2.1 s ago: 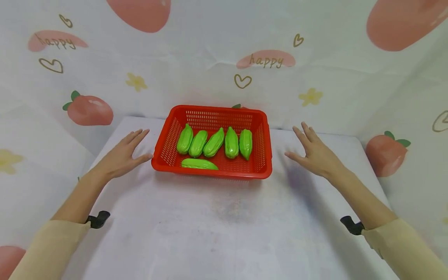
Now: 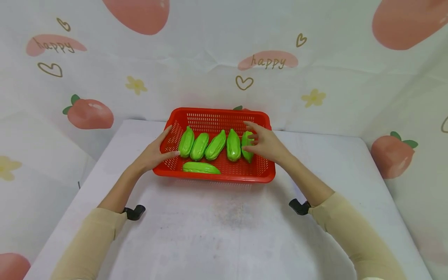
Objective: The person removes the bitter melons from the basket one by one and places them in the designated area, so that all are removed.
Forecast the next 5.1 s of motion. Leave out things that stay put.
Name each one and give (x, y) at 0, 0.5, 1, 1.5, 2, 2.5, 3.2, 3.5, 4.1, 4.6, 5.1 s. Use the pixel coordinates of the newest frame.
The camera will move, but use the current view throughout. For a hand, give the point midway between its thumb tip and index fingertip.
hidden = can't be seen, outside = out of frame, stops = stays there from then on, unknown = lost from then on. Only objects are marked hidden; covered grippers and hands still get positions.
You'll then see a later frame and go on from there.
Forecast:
green bitter melon: (234, 146) (234, 146) (234, 146) (232, 146) (229, 147) (228, 146) (228, 145) (228, 142) (232, 132) (244, 127) (265, 125)
right hand: (241, 135) (232, 138) (230, 142) (227, 146) (224, 147) (222, 145) (221, 144) (221, 141) (224, 132) (238, 127) (259, 126)

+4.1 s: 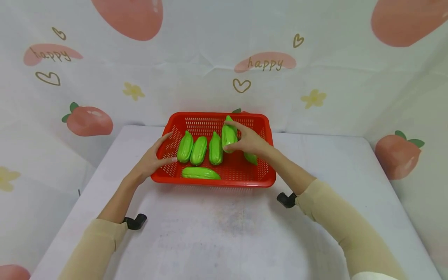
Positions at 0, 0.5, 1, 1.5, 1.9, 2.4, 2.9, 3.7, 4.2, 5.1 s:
green bitter melon: (230, 135) (242, 130) (263, 128) (272, 128) (280, 130) (289, 133) (291, 139) (289, 145) stops
right hand: (222, 136) (236, 130) (257, 129) (268, 130) (277, 130) (287, 132) (290, 139) (289, 143) (291, 140) (291, 129)

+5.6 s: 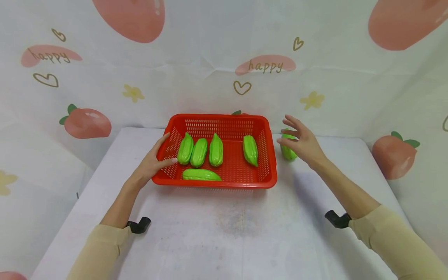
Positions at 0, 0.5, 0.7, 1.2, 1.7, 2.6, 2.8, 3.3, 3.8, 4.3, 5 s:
green bitter melon: (250, 150) (250, 150) (250, 150) (250, 150) (250, 150) (245, 152) (245, 152) (241, 150) (237, 150) (234, 147) (240, 143)
right hand: (280, 127) (267, 129) (262, 130) (246, 136) (239, 137) (238, 144) (237, 143) (234, 145) (230, 145) (228, 141) (235, 136)

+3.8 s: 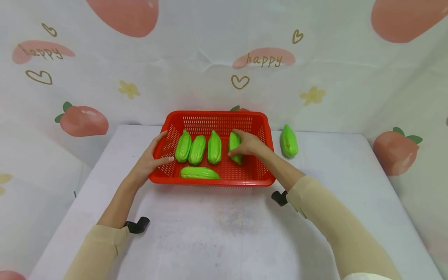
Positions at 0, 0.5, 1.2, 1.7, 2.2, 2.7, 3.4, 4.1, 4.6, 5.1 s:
green bitter melon: (236, 148) (233, 145) (238, 140) (245, 136) (262, 135) (270, 133) (287, 132) (302, 132) (304, 136) (304, 141)
right hand: (229, 142) (227, 138) (233, 133) (241, 129) (258, 126) (269, 124) (288, 124) (304, 126) (305, 130) (305, 135)

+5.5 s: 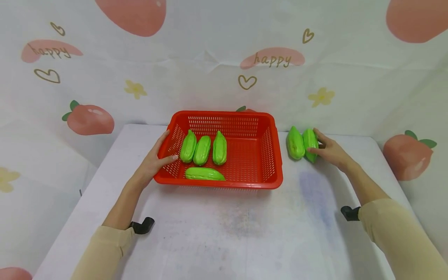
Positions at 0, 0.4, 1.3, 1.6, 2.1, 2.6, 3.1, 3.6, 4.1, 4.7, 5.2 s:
right hand: (311, 138) (311, 137) (312, 131) (307, 130) (292, 128) (275, 129) (253, 134) (235, 137) (223, 140) (215, 146) (214, 148)

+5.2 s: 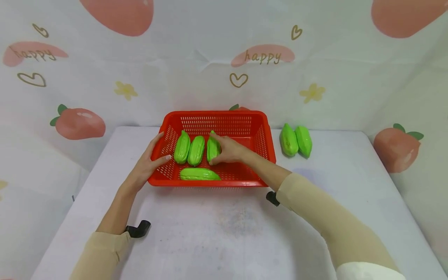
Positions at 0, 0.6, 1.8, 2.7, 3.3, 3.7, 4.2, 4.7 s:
green bitter melon: (213, 149) (213, 149) (215, 140) (231, 134) (250, 130) (265, 127) (279, 127) (296, 129)
right hand: (207, 147) (206, 148) (208, 141) (227, 134) (245, 130) (261, 128) (275, 129) (293, 129)

